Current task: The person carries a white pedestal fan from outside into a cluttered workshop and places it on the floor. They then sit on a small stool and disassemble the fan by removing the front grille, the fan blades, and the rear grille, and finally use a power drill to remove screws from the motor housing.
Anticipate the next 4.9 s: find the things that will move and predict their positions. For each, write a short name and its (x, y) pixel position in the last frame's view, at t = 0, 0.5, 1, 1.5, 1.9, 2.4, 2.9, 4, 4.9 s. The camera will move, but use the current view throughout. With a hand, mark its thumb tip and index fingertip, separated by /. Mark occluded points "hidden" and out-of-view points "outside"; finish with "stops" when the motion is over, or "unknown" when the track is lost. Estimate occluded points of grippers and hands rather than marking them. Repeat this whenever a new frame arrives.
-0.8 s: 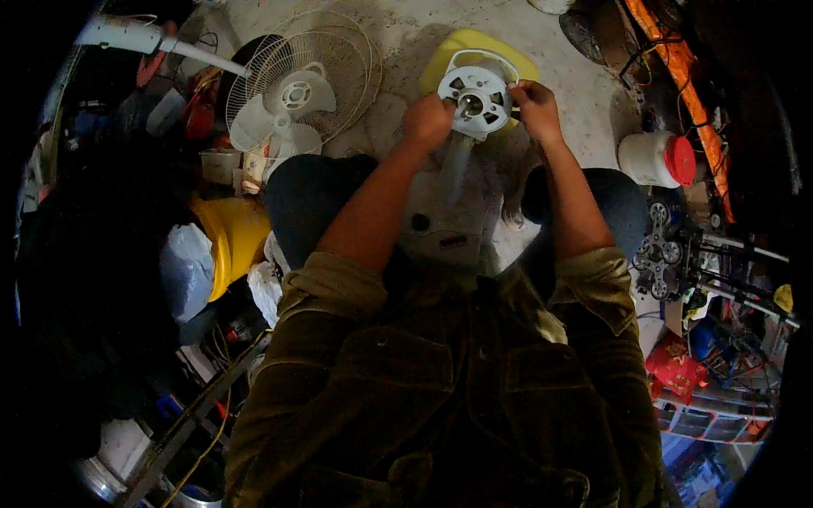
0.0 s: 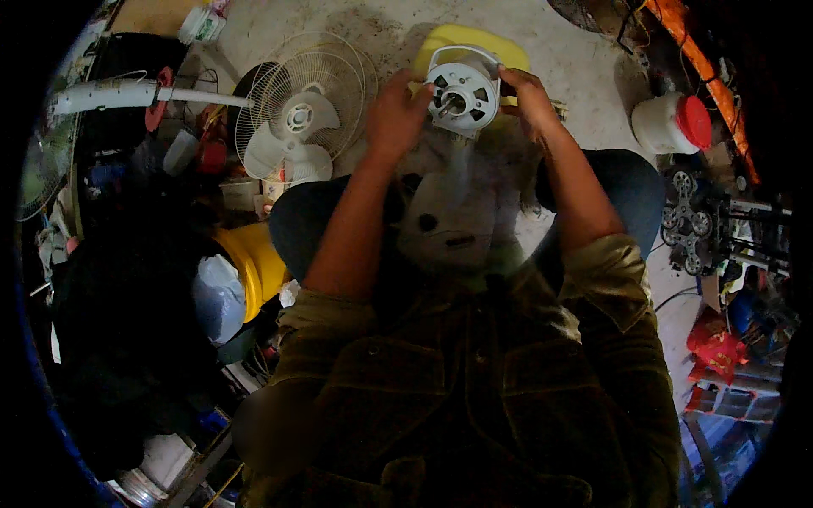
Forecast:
white round motor cover with handle: (461, 97) (512, 89) (545, 103) (549, 111) (555, 110) (549, 106) (532, 94) (519, 80) (476, 93)
left hand: (433, 92)/(418, 82) (522, 88)/(512, 63) (564, 80)/(558, 82) (573, 88)/(564, 92) (579, 90)/(570, 91) (570, 95)/(565, 92) (560, 78)/(553, 66) (537, 51)/(544, 46) (484, 57)/(474, 52)
right hand: (497, 67)/(491, 77) (535, 59)/(523, 73) (550, 77)/(543, 81) (551, 82)/(546, 80) (559, 75)/(547, 74) (549, 63)/(543, 71) (556, 65)/(552, 72) (520, 50)/(522, 62) (488, 54)/(478, 59)

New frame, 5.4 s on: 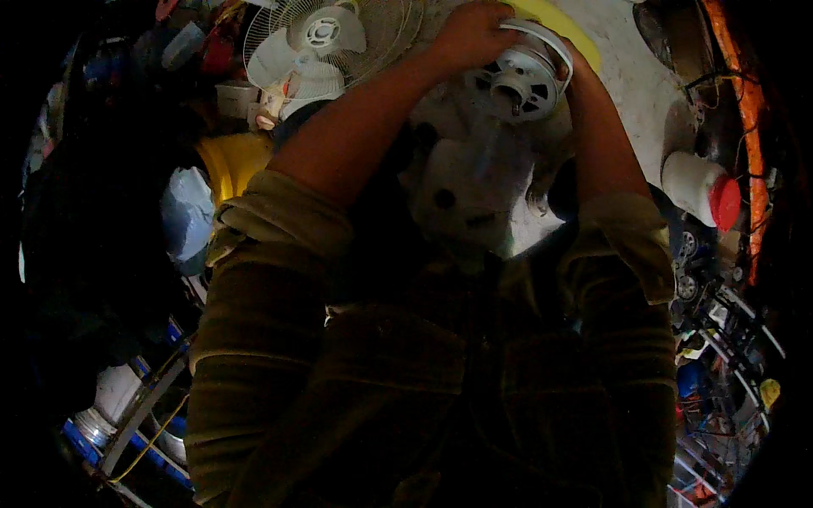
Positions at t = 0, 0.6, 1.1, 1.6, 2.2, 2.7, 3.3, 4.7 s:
white round motor cover with handle: (517, 79) (506, 78) (470, 78) (499, 71) (511, 70) (391, 58) (381, 188) (417, 179)
left hand: (494, 31)/(510, 18) (519, 48)/(519, 34) (473, 30)/(490, 45) (493, 35)/(503, 31) (500, 21)/(512, 12) (375, 9)/(389, 9) (337, 110)/(365, 118) (328, 141)/(367, 131)

